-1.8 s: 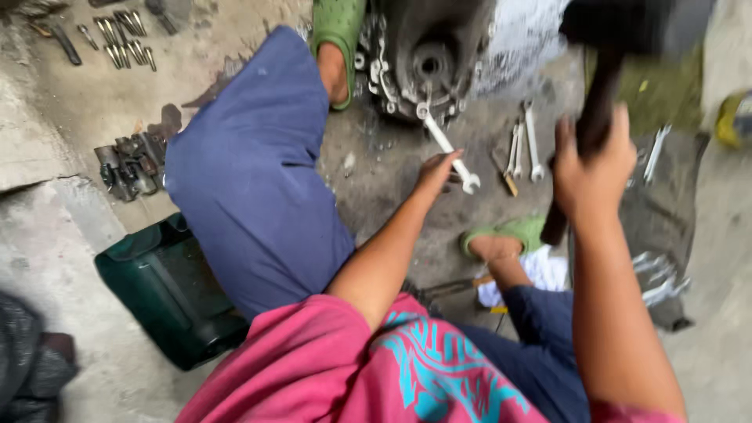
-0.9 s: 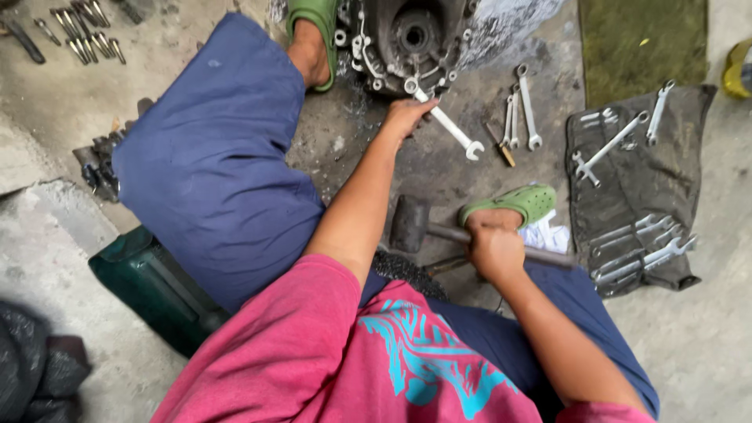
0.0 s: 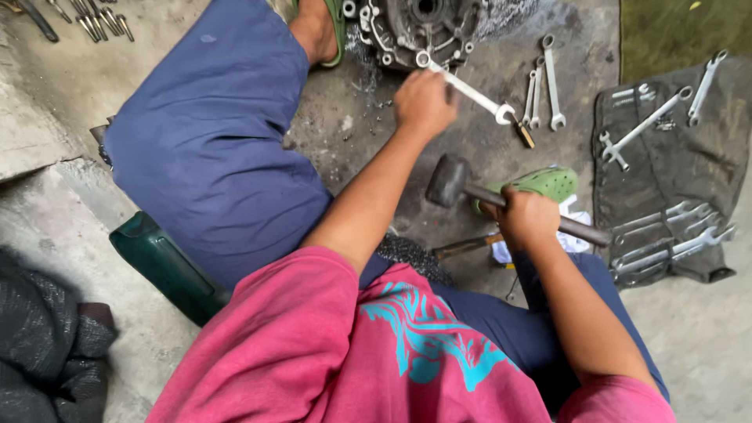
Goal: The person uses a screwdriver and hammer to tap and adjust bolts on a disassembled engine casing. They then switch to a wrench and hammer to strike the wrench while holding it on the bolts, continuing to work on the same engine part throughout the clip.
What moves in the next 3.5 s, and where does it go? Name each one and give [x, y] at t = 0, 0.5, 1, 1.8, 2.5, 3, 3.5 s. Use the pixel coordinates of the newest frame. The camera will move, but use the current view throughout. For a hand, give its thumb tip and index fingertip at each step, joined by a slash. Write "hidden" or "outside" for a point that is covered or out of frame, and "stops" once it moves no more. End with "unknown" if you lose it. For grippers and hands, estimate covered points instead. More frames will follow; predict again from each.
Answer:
black rubber mallet: [488, 196] [489, 212] [499, 201] [499, 211] [502, 211] [520, 188] [495, 220]
large silver combination wrench: [465, 88] [462, 92] [463, 95] [465, 92] [469, 88] [477, 85] [484, 77]
left hand: [465, 89]/[447, 82] [489, 97]/[467, 101] [488, 94]/[467, 99] [486, 89]/[467, 94] [490, 85]/[471, 90] [494, 80]/[478, 85] [500, 74]/[484, 79]
right hand: [488, 203]/[507, 203] [497, 219]/[506, 209] [518, 202]/[518, 194] [519, 205]/[519, 195] [522, 214]/[531, 210] [535, 195]/[537, 188] [522, 206]/[524, 200]

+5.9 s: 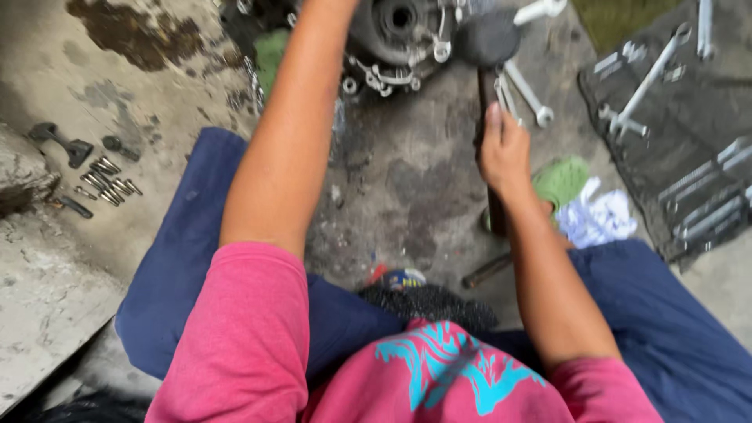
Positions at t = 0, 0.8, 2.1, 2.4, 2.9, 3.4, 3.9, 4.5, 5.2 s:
black rubber mallet: [489, 92] [510, 120] [561, 107] [556, 88] [583, 133] [548, 66] [593, 97] [525, 55] [567, 96]
large silver combination wrench: [499, 27] [499, 27] [490, 21] [490, 19] [489, 18] [492, 7] [491, 4] outside outside
right hand: [488, 105]/[482, 123] [520, 122]/[488, 146] [566, 106]/[529, 99] [565, 94]/[524, 93] [592, 146]/[563, 120] [596, 88]/[549, 93] [600, 102]/[559, 94] [589, 86]/[544, 84] [613, 111]/[563, 100]

